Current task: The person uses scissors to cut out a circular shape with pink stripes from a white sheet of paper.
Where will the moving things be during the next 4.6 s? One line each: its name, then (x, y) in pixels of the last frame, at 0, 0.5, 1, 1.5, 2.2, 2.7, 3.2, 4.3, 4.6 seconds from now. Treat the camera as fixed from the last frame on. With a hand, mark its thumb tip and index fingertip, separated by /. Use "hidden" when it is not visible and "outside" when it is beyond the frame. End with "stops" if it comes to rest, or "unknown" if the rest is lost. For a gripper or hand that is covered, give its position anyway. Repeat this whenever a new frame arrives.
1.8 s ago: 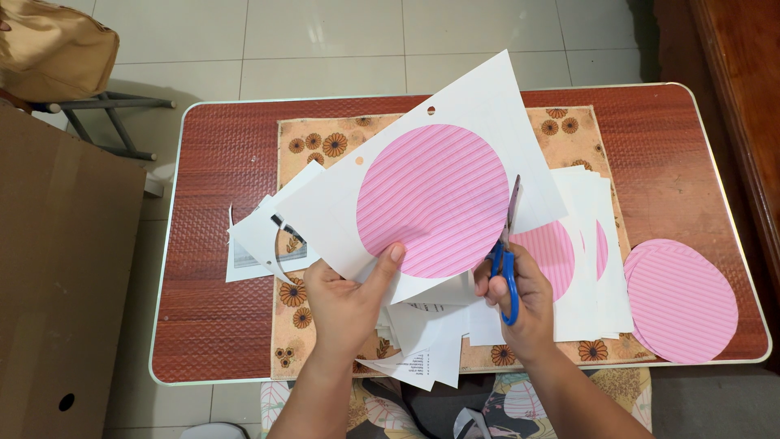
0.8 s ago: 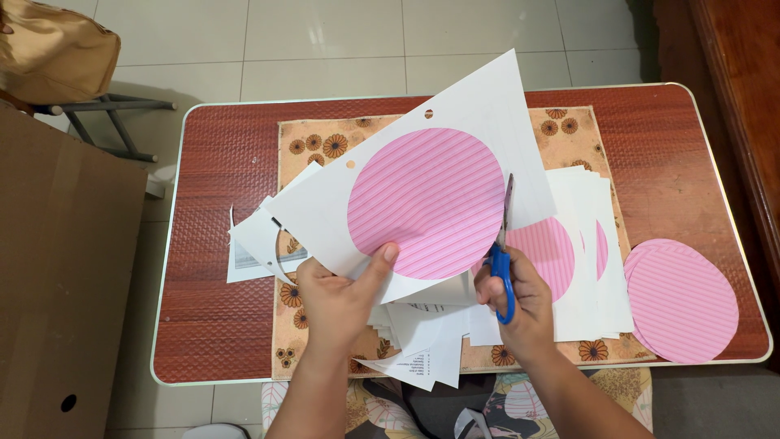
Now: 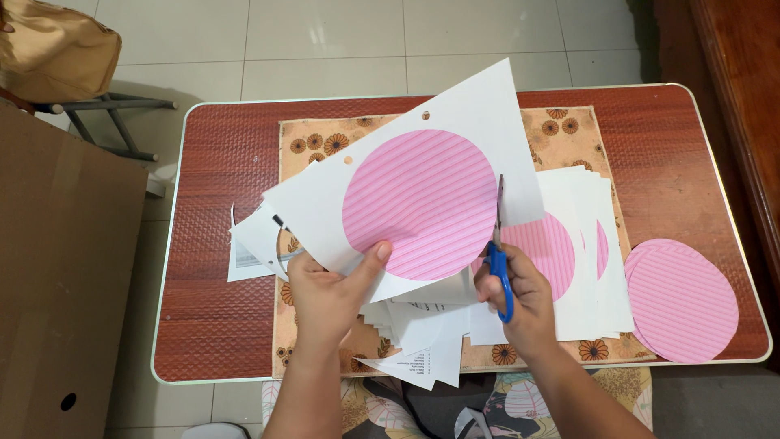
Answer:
white sheet with pink striped circle: (420, 204) (425, 208) (420, 209) (419, 213) (416, 214) (411, 214) (435, 203) (448, 211) (439, 208)
left hand: (383, 248)/(375, 230) (388, 250)/(379, 232) (383, 250)/(374, 232) (381, 254)/(372, 236) (377, 253)/(370, 233) (373, 251)/(364, 232) (364, 320)/(384, 229) (433, 405)/(459, 297) (453, 359)/(460, 285)

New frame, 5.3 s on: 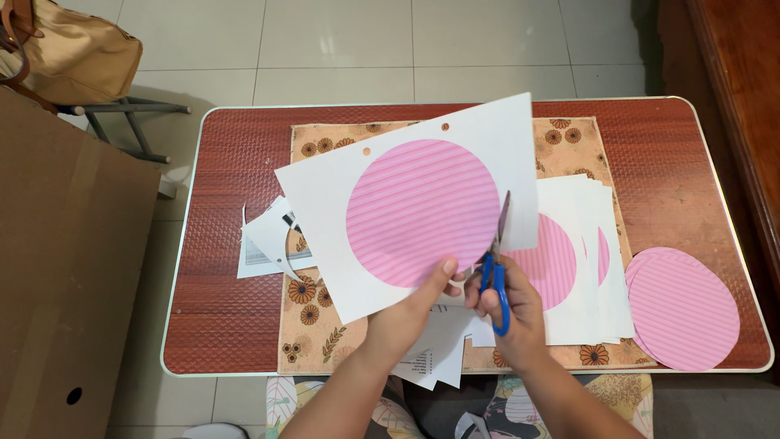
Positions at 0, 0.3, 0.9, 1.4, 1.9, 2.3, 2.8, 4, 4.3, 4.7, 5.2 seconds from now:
white sheet with pink striped circle: (423, 212) (428, 221) (429, 220) (425, 219) (420, 217) (420, 216) (417, 216) (424, 230) (420, 228) (417, 226) (414, 223)
left hand: (449, 264)/(453, 263) (459, 274)/(463, 274) (455, 275)/(459, 274) (451, 274)/(455, 272) (446, 273)/(449, 273) (443, 273)/(445, 270) (441, 274)/(443, 271) (464, 278)/(465, 277) (462, 278)/(462, 275) (459, 278)/(457, 273) (454, 276)/(452, 271)

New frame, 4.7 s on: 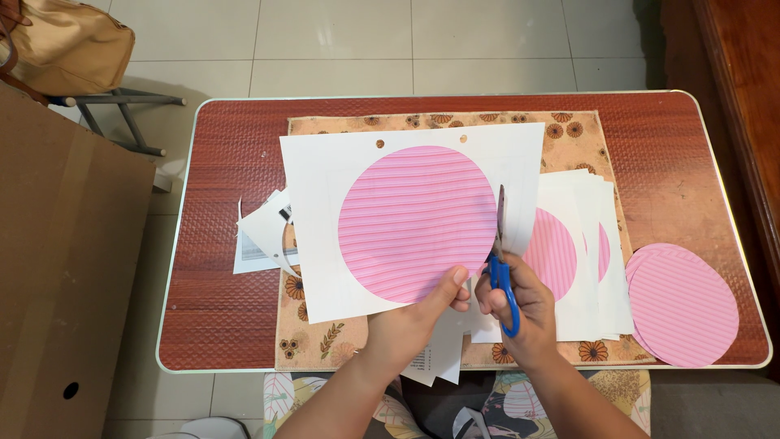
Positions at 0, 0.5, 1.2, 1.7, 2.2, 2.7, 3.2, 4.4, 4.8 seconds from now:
left hand: (459, 275)/(458, 270) (454, 273)/(452, 268) (465, 273)/(474, 288) (462, 274)/(466, 275) (457, 273)/(459, 275) (453, 270)/(452, 272) (446, 264)/(445, 259) (454, 273)/(452, 266) (450, 271)/(446, 264)

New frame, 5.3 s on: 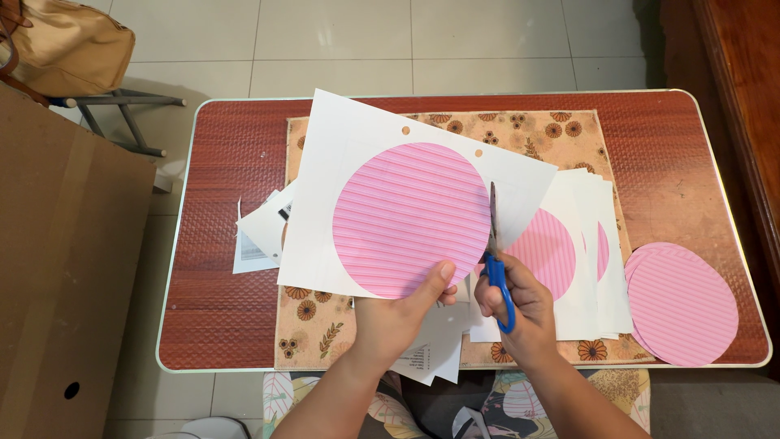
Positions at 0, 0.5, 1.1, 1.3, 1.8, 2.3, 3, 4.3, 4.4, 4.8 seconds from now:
right hand: (492, 289)/(482, 256) (490, 294)/(480, 257) (490, 291)/(480, 262) (488, 291)/(477, 262) (482, 290)/(475, 258) (487, 299)/(479, 259) (486, 298)/(478, 259) (500, 306)/(487, 263) (500, 305)/(485, 262) (492, 299)/(482, 261)

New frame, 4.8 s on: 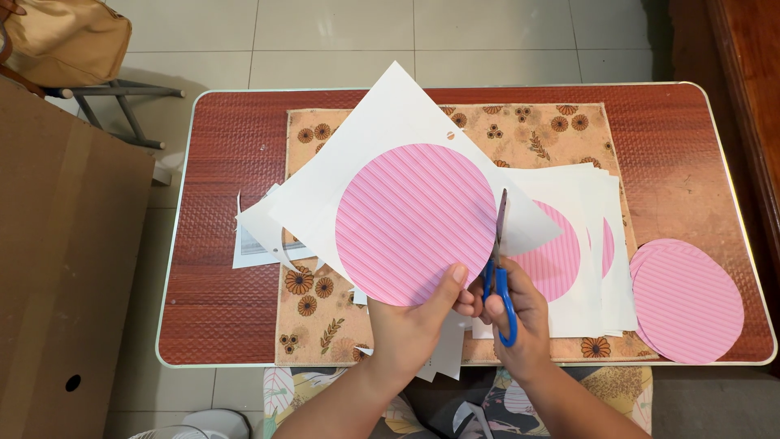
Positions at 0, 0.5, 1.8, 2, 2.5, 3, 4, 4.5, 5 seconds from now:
white sheet with pink striped circle: (416, 224) (413, 223) (412, 221) (412, 220) (401, 228) (408, 230) (402, 225) (396, 227) (409, 230)
blue-handled scissors: (495, 263) (494, 261) (494, 257) (494, 257) (481, 261) (489, 264) (485, 261) (478, 262) (491, 264)
left hand: (456, 270)/(457, 264) (452, 267)/(451, 262) (450, 269)/(448, 259) (451, 266)/(446, 258) (449, 269)/(446, 258) (458, 268)/(455, 254) (451, 268)/(450, 250) (447, 262)/(447, 247) (459, 271)/(454, 255)
right hand: (493, 298)/(483, 259) (491, 297)/(481, 257) (494, 295)/(482, 254) (492, 293)/(480, 263) (478, 291)/(472, 262) (486, 302)/(472, 267) (483, 298)/(473, 263) (474, 296)/(468, 267) (491, 302)/(474, 266)

